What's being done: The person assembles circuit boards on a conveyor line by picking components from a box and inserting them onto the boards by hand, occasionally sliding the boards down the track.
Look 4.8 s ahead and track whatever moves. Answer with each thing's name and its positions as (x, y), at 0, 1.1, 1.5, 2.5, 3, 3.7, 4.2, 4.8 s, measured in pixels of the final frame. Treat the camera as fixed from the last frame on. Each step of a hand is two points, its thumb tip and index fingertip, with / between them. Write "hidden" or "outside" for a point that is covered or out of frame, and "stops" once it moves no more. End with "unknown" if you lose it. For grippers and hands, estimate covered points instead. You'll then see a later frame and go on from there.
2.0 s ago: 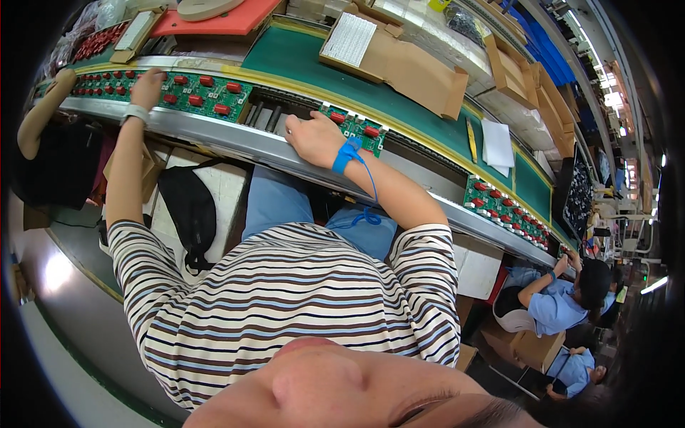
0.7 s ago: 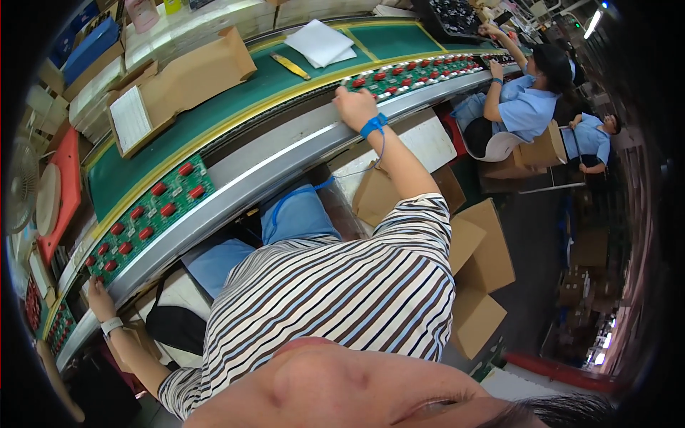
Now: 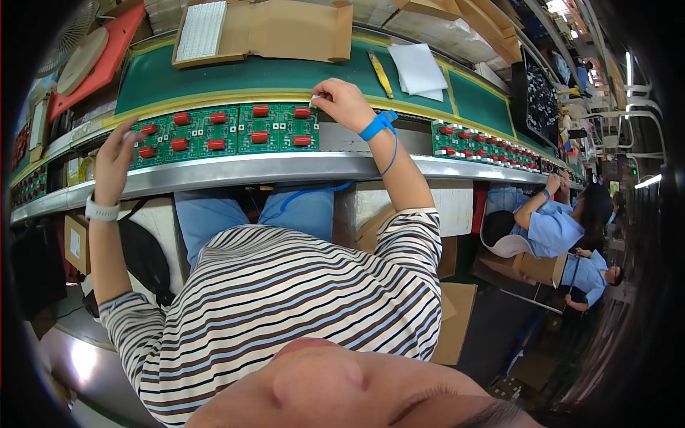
green circuit board with red capacitors: (143, 144) (129, 142) stops
small white connectors: (315, 100) (276, 95) (284, 98) (281, 104) (280, 104) (280, 102) hidden hidden
left hand: (133, 136)/(138, 119) (290, 83)/(298, 76) (267, 72)/(272, 69) (271, 99)/(269, 96) (270, 103)/(267, 99) (271, 106)/(268, 100) (220, 77)/(214, 65) (223, 64)/(217, 52)
right hand: (313, 101)/(315, 94) (288, 94)/(287, 81) (286, 99)/(284, 95) (295, 87)/(300, 82) (295, 85)/(300, 80) (283, 58)/(290, 49) (214, 32)/(225, 5) (233, 27)/(240, 0)

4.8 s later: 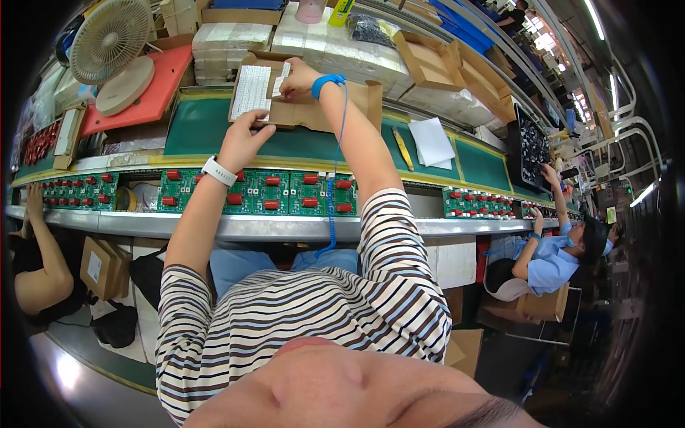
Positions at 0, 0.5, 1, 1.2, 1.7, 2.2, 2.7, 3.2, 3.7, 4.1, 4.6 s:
row of white connectors: (281, 79) (309, 134) (299, 159) (290, 156) (287, 158) (287, 159) (352, 184) (364, 194) (354, 204) (310, 186) (317, 192)
left hand: (275, 130)/(267, 116) (300, 123)/(315, 126) (303, 151)/(298, 157) (293, 150)/(288, 154) (278, 159)/(275, 154) (280, 167)/(279, 158) (281, 167)/(278, 160) (279, 167)/(277, 160) (305, 161)/(299, 167) (317, 177)/(316, 182) (319, 200)/(318, 193)
right hand: (278, 92)/(283, 65) (308, 142)/(318, 109) (304, 159)/(296, 153) (299, 154)/(292, 150) (294, 166)/(292, 159) (296, 163)/(294, 153) (351, 183)/(345, 181) (361, 192)/(357, 191) (352, 205)/(349, 195) stops

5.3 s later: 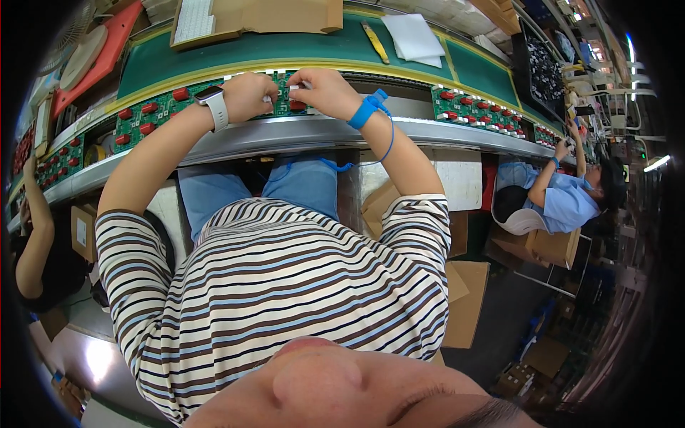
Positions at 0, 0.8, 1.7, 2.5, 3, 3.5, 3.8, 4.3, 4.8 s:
row of white connectors: (268, 98) (236, 83) (243, 105) (243, 108) (242, 110) (192, 93) (197, 101) (204, 117) (205, 119)
left hand: (268, 109)/(270, 103) (246, 90)/(253, 86) (238, 111)/(239, 105) (238, 111)/(243, 107) (237, 117)/(241, 111) (193, 92)/(203, 90) (198, 103)/(204, 98) (204, 119)/(207, 113) (204, 123)/(207, 117)
right hand: (289, 94)/(291, 86) (285, 106)/(282, 100) (285, 111)/(285, 101) (265, 86)/(260, 80) (249, 89)/(250, 86) (232, 112)/(231, 106) (232, 114)/(234, 105) (234, 119)/(236, 110) (226, 111)/(231, 101)

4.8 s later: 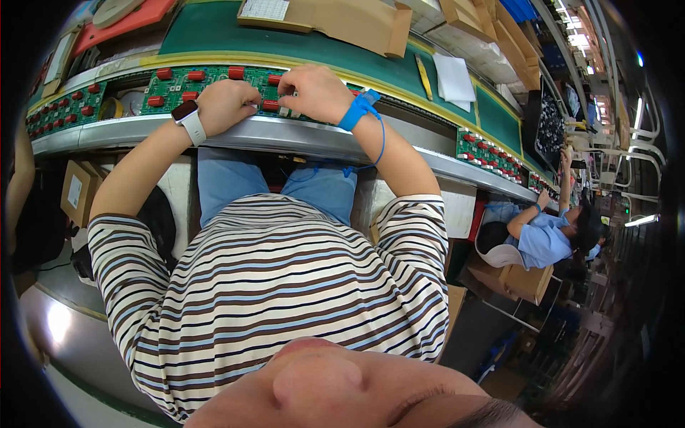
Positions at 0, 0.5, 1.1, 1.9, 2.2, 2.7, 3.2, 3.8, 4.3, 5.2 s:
green circuit board with red capacitors: (353, 98) (353, 98) (353, 98) (321, 108) (332, 100) (356, 108) (426, 118) stops
green circuit board with red capacitors: (275, 94) (275, 94) (275, 94) (256, 92) (267, 94) (293, 97) (331, 104) stops
green circuit board with red capacitors: (174, 89) (174, 89) (179, 89) (180, 91) (188, 90) (221, 90) (253, 93) stops
row of white connectors: (255, 106) (234, 87) hidden hidden hidden hidden hidden hidden hidden hidden
row of white connectors: hidden hidden hidden hidden hidden (286, 13) (284, 13) (302, 37) (305, 56) (310, 67)
left hand: (253, 110)/(256, 103) (228, 48)/(253, 45) (150, 63)/(151, 53) (153, 75)/(148, 66) (163, 78)/(158, 69) (225, 81)/(217, 65) (252, 51)/(241, 29) (301, 33)/(310, 42) (303, 53)/(299, 57) (295, 73)/(299, 68)
right hand: (282, 104)/(287, 95) (239, 87)/(239, 78) (259, 66)/(275, 65) (255, 73)/(269, 69) (265, 29)/(276, 30) (277, 24)/(285, 5) (276, 23)/(284, 10) (296, 44)/(308, 21) (306, 61)/(306, 49) (325, 70)/(327, 64)

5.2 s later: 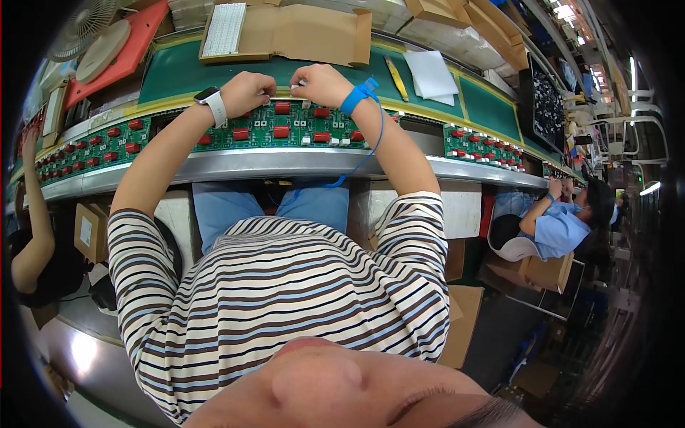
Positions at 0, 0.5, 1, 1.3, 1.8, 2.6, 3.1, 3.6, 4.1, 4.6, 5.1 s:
row of white connectors: (278, 91) (281, 92) (256, 85) (240, 79) (226, 86) (230, 100) (231, 101) (231, 102) (231, 86) (266, 133) (300, 124)
left hand: (265, 100)/(268, 95) (268, 100)/(271, 94) (262, 93)/(266, 83) (248, 85)/(250, 76) (232, 90)/(236, 80) (230, 103)/(230, 96) (231, 104)/(232, 97) (230, 107)/(231, 98) (233, 88)/(237, 77) (265, 136)/(268, 127) (262, 136)/(263, 130)
right hand: (292, 92)/(295, 85) (299, 99)/(298, 93) (296, 102)/(295, 94) (286, 81)/(284, 75) (250, 91)/(255, 85) (259, 99)/(259, 93) (259, 101)/(259, 94) (259, 102)/(259, 95) (260, 104)/(260, 96) (292, 120)/(299, 117) (294, 128)/(296, 118)

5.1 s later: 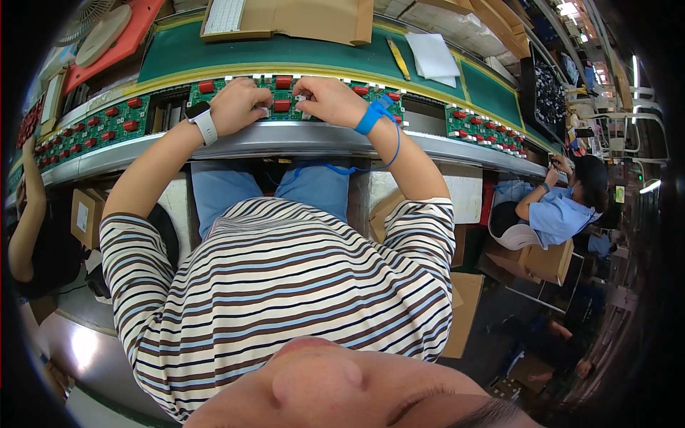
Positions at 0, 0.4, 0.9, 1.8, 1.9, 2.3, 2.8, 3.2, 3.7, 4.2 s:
green circuit board with red capacitors: (384, 105) (384, 105) (384, 105) (393, 99) (396, 98) (409, 98) (416, 106) stops
green circuit board with red capacitors: (302, 102) (302, 102) (302, 102) (317, 97) (315, 98) (326, 95) (333, 100) stops
green circuit board with red capacitors: (270, 96) (270, 96) (270, 96) (241, 101) (249, 100) (271, 99) stops
row of white connectors: hidden hidden hidden outside outside outside (241, 9) (255, 50) (246, 66) (237, 75)
left hand: (261, 112)/(262, 106) (261, 113)/(263, 107) (264, 117)/(267, 111) (217, 107)/(205, 81) (226, 110)/(214, 80) (242, 103)/(236, 73) (227, 23)/(241, 23) (248, 45)/(257, 48) (246, 55)/(246, 61) (237, 74)/(236, 72)
right hand: (294, 102)/(296, 94) (298, 107)/(295, 103) (300, 112)/(298, 107) (244, 6)/outside (237, 8)/outside (245, 10)/outside (243, 23)/outside (257, 53)/(265, 28) (260, 63)/(257, 59) (262, 78)/(270, 71)

